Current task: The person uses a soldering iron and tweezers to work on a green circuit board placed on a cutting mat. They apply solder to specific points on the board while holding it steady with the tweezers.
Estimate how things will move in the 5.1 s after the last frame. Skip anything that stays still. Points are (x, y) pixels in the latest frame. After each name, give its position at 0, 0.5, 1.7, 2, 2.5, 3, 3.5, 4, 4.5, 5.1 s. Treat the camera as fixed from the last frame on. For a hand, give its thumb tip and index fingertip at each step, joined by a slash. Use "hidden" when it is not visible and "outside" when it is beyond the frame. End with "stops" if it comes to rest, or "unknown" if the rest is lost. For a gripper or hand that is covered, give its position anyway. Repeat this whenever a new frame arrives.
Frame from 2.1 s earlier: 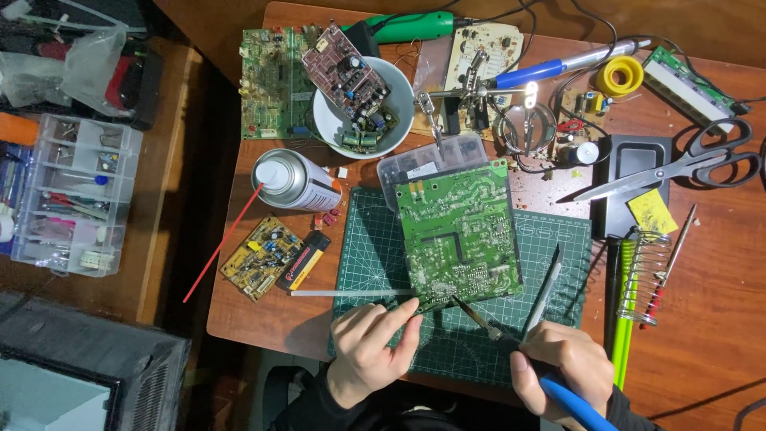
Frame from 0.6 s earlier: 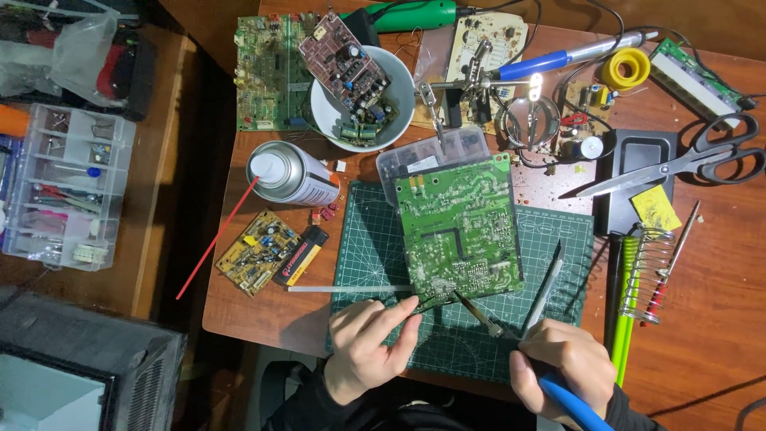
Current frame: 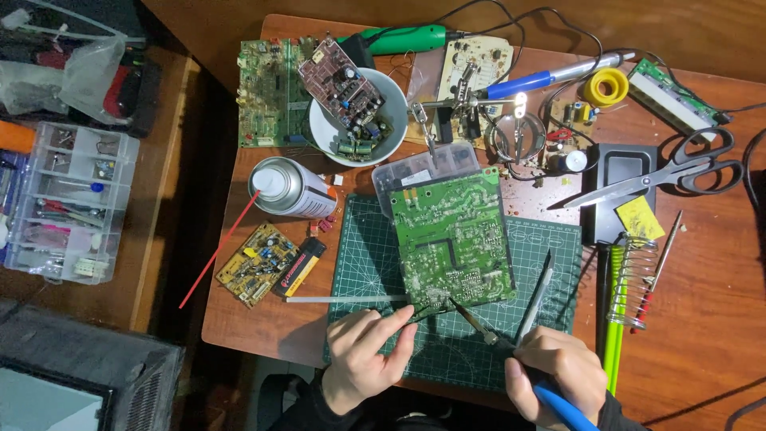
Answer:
blue-handled soldering iron with black collar: (506, 350) (504, 349) (522, 368) (519, 367) (522, 354) (513, 350) (509, 349) stops
black tweezers: (416, 317) (416, 318) (421, 332) (421, 333) (413, 320) (417, 310) (421, 310) (422, 310) (417, 312) (415, 314)
left hand: (413, 325)/(410, 309) (413, 324)/(411, 308) (407, 338)/(416, 327) (399, 336)/(418, 330) (402, 328)/(414, 316) (406, 313)/(419, 299) (406, 312)/(423, 299) (407, 310)/(422, 298) (407, 316)/(416, 301) (408, 317)/(413, 300)
right hand: (508, 359)/(514, 363) (504, 358)/(511, 363) (528, 381)/(539, 382) (525, 381)/(534, 380) (528, 360)/(536, 365) (517, 354)/(522, 362) (513, 355)/(523, 367) (510, 353)/(516, 366) stops

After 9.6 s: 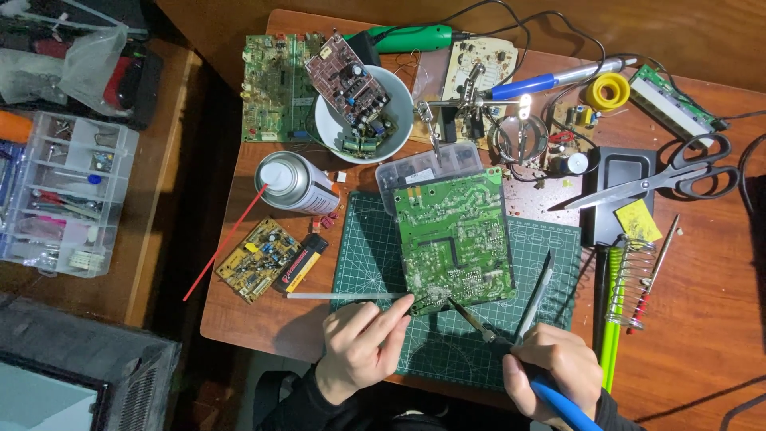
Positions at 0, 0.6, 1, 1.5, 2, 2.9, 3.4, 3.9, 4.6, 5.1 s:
blue-handled soldering iron with black collar: (503, 347) (506, 348) (505, 348) (504, 347) (507, 353) (506, 348) (504, 345) (502, 347) (507, 347) (541, 368)
black tweezers: (413, 312) (414, 311) (415, 311) (415, 312) (410, 313) (412, 314) (411, 314) (412, 314) (410, 314) (425, 336)
left hand: (405, 316)/(409, 297) (406, 318)/(410, 297) (406, 318)/(410, 298) (407, 318)/(412, 297) (400, 321)/(402, 301) (403, 324)/(407, 300) (402, 324)/(407, 300) (403, 324)/(406, 302) (401, 325)/(405, 300) (430, 342)/(424, 329)
right hand: (506, 353)/(512, 366) (511, 352)/(515, 362) (508, 354)/(513, 361) (508, 353)/(513, 362) (511, 358)/(518, 370) (512, 355)/(516, 362) (507, 355)/(511, 362) (502, 358)/(509, 362) (511, 355)/(520, 362) (562, 380)/(565, 381)

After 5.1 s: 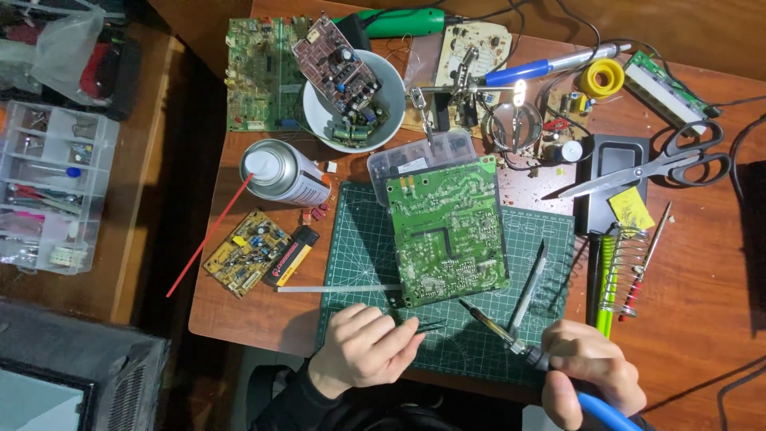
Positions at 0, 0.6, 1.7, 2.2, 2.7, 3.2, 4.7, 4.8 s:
blue-handled soldering iron with black collar: (536, 358) (535, 365) (531, 357) (522, 348) (506, 340) (504, 339) (515, 342) (513, 343)
black tweezers: (419, 328) (440, 329) (414, 301) stops
left hand: (423, 334)/(417, 321) (442, 327)/(416, 342) (415, 306)/(412, 294) (419, 307)/(413, 297) stops
right hand: (557, 369)/(560, 370) (545, 381)/(556, 380) (542, 377)/(551, 372) (525, 356)/(532, 360) (509, 346)/(516, 355) (507, 344)/(516, 354) (523, 345)/(527, 355) (521, 347)/(524, 358)

